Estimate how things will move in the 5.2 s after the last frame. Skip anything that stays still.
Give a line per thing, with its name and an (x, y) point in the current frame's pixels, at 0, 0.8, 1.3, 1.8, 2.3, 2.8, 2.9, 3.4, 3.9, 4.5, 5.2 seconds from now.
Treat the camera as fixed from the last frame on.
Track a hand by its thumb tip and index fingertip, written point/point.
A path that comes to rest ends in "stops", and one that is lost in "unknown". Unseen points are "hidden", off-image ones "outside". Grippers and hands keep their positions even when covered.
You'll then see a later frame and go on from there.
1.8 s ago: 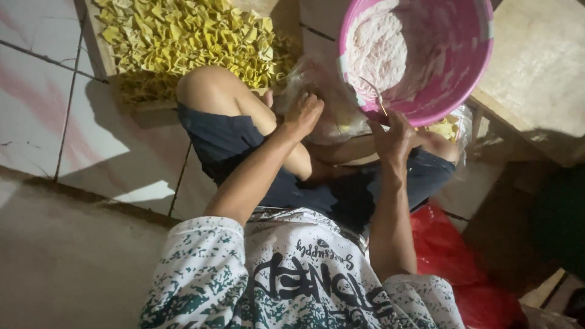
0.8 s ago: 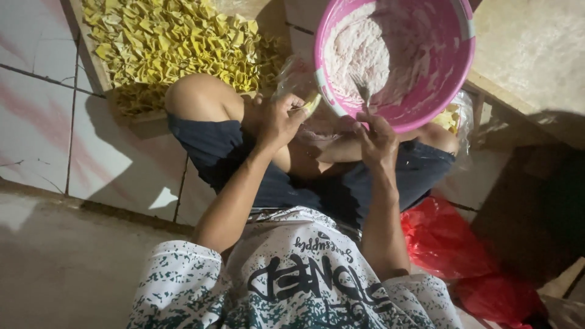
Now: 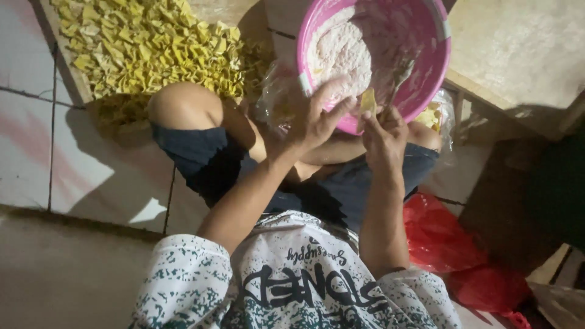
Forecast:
metal fork: (398, 84) (384, 100) (374, 114) (360, 120) (358, 122) (356, 127) (352, 124) (385, 113) (372, 126) (357, 126) (390, 114)
yellow wonton wrapper: (367, 102) (330, 102) (314, 95) (318, 95) (321, 93) (320, 95) (330, 98) (318, 99) (312, 98) (316, 93) (336, 117)
left hand: (356, 97)/(350, 75) (329, 79)/(327, 85) (304, 76)/(310, 81) (311, 77)/(307, 76) (322, 81)/(328, 90) (320, 76)/(323, 75) (322, 78)/(322, 77) (314, 80)/(314, 83) (307, 78)/(310, 82) (309, 76)/(310, 78) (329, 101)/(330, 106)
right hand: (364, 108)/(370, 111) (398, 111)/(391, 108) (385, 129)/(390, 131) (375, 137)/(371, 124) (368, 145)/(365, 131) (374, 147)/(368, 137) (366, 147)/(360, 137) (396, 122)/(392, 121) (379, 128)/(376, 125) (374, 143)/(366, 133) (355, 136)/(364, 120)

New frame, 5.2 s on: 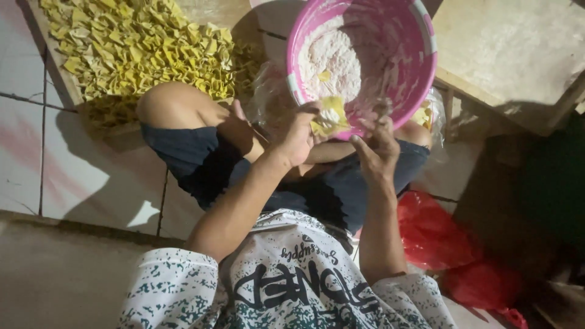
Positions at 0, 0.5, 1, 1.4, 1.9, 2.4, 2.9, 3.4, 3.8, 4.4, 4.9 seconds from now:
metal fork: (381, 111) (387, 118) (368, 118) (354, 121) (351, 106) (357, 83) (363, 81) (359, 80) (361, 83) (375, 93) (386, 101)
yellow wonton wrapper: (329, 116) (351, 128) (344, 139) hidden hidden hidden hidden hidden hidden hidden hidden
yellow wonton wrapper: hidden hidden hidden hidden hidden hidden hidden hidden hidden (284, 103) (298, 121)
left hand: (321, 100)/(322, 105) (339, 131)/(344, 121) (339, 156)/(343, 134) (286, 76)/(289, 74) (237, 39)/(240, 35) (293, 122)/(295, 112) (305, 115)/(292, 99) (309, 103)/(303, 97) (297, 117)/(296, 114) (287, 111)/(287, 99) (297, 112)/(292, 107)
right hand: (348, 134)/(356, 117) (356, 133)/(361, 135) (351, 136)/(357, 137) (350, 128)/(352, 125) (353, 115)/(353, 113) (362, 99)/(361, 99) (361, 90)/(361, 94) (359, 88)/(360, 92) (360, 92)/(358, 97) (346, 99)/(342, 110) (400, 113)/(389, 105)

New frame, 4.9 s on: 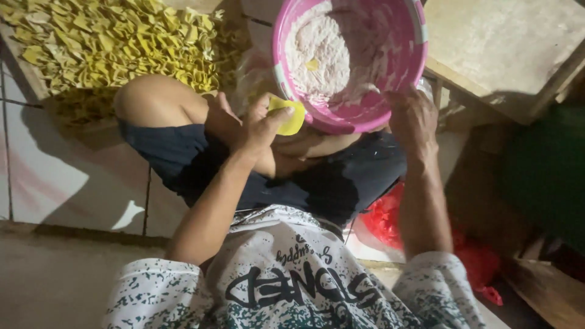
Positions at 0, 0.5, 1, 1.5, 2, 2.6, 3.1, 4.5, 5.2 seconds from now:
metal fork: (378, 92) (376, 96) (354, 118) (340, 114) (370, 101) (347, 107) (355, 115) (337, 133) (333, 87)
yellow wonton wrapper: (288, 116) (308, 103) (300, 92) (318, 96) (296, 93) (302, 97) (306, 88) (328, 106) (305, 61)
left hand: (287, 106)/(281, 101) (299, 87)/(302, 89) (293, 77)/(291, 77) (311, 68)/(303, 74) (285, 74)/(290, 77) (291, 75)/(300, 78) (287, 65)/(298, 67) (311, 82)/(323, 91) (292, 37)/(301, 49)
right hand: (393, 104)/(381, 96) (384, 100)/(386, 98) (359, 119)/(362, 117) (346, 134)/(345, 123) (382, 118)/(374, 110) (367, 125)/(359, 114) (357, 138)/(356, 128) (349, 160)/(345, 141) (348, 97)/(338, 97)

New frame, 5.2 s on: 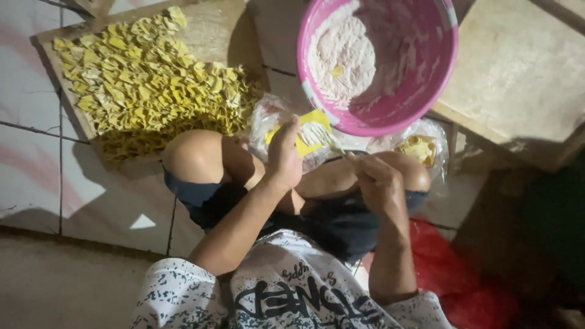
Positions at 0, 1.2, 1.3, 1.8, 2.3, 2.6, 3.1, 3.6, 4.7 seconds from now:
metal fork: (338, 149) (328, 117) (336, 125) (361, 133) (366, 130) (351, 142) (330, 122) (348, 126) (313, 138)
yellow wonton wrapper: (312, 132) (300, 99) (289, 96) (281, 116) (300, 152) (308, 152) (294, 142) (172, 22) hidden
left hand: (300, 114)/(309, 119) (289, 78)/(301, 88) (275, 80)/(288, 89) (270, 90)/(280, 98) (291, 188)/(299, 142) (288, 158)/(289, 159) (281, 156)/(288, 137) (172, 39)/(180, 47) (283, 134)/(284, 131)
right hand: (352, 160)/(343, 158) (341, 136)/(336, 127) (354, 143)/(347, 132) (355, 159)/(363, 146) (322, 151)/(337, 132) (320, 153)/(324, 152) (312, 139)/(319, 144) (334, 144)/(325, 143) (308, 150)/(301, 147)

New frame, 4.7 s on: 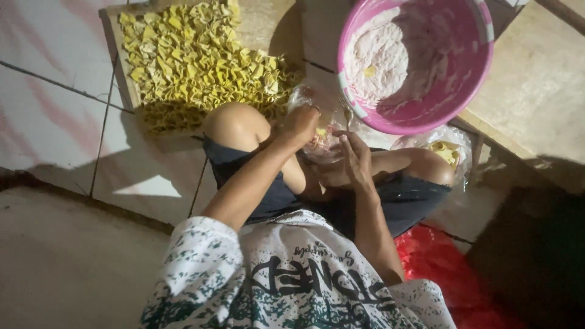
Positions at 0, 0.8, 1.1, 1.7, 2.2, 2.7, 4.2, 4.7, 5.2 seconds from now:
metal fork: (348, 123) (371, 123) (394, 104) (381, 105) (370, 106) (364, 120) (371, 110) (365, 128) (387, 129)
yellow wonton wrapper: hidden (347, 134) (331, 115) (344, 98) (337, 93) (347, 96) (325, 90) (332, 94) (326, 97)
left hand: (315, 122)/(315, 120) (343, 140)/(340, 129) (328, 111)/(327, 117) (340, 90)/(335, 107) (332, 81)/(326, 82) (338, 84)/(343, 85) (313, 73)/(315, 79) (318, 81)/(323, 87) (312, 79)/(314, 81)
right hand: (343, 134)/(334, 131) (346, 140)/(350, 137) (397, 114)/(388, 102) (383, 121)/(392, 115) (378, 114)/(370, 109) (372, 141)/(373, 128) (385, 122)/(376, 114) (380, 148)/(374, 136) (396, 156)/(396, 147)

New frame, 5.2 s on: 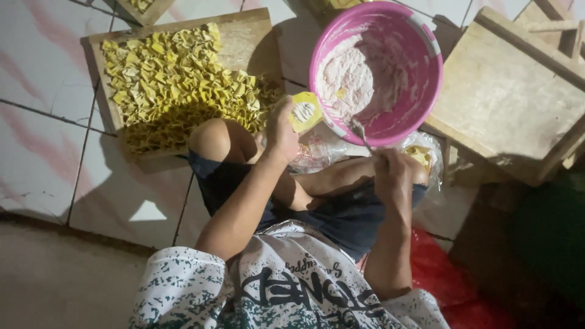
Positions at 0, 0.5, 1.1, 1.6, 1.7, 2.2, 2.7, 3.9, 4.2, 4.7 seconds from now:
metal fork: (363, 137) (334, 109) (342, 133) (383, 144) (372, 143) (380, 149) (358, 140) (374, 128) (375, 139) (374, 146)
yellow wonton wrapper: (304, 111) (312, 119) (313, 114) (322, 131) (330, 143) (344, 155) (329, 153) hidden hidden hidden
left hand: (290, 96)/(292, 98) (304, 104)/(305, 108) (298, 101)/(302, 103) (311, 113)/(314, 120) (327, 125)/(326, 130) (335, 158)/(336, 154) (324, 163)/(333, 150) (291, 118)/(289, 127) (303, 158)/(296, 157) (301, 160)/(302, 150)
right hand: (374, 161)/(373, 153) (350, 128)/(344, 125) (352, 148)/(348, 144) (353, 153)/(362, 136) (340, 151)/(348, 139) (347, 157)/(352, 155) (327, 153)/(336, 148) (358, 145)/(360, 135) (360, 155)/(360, 146) (361, 160)/(360, 152)

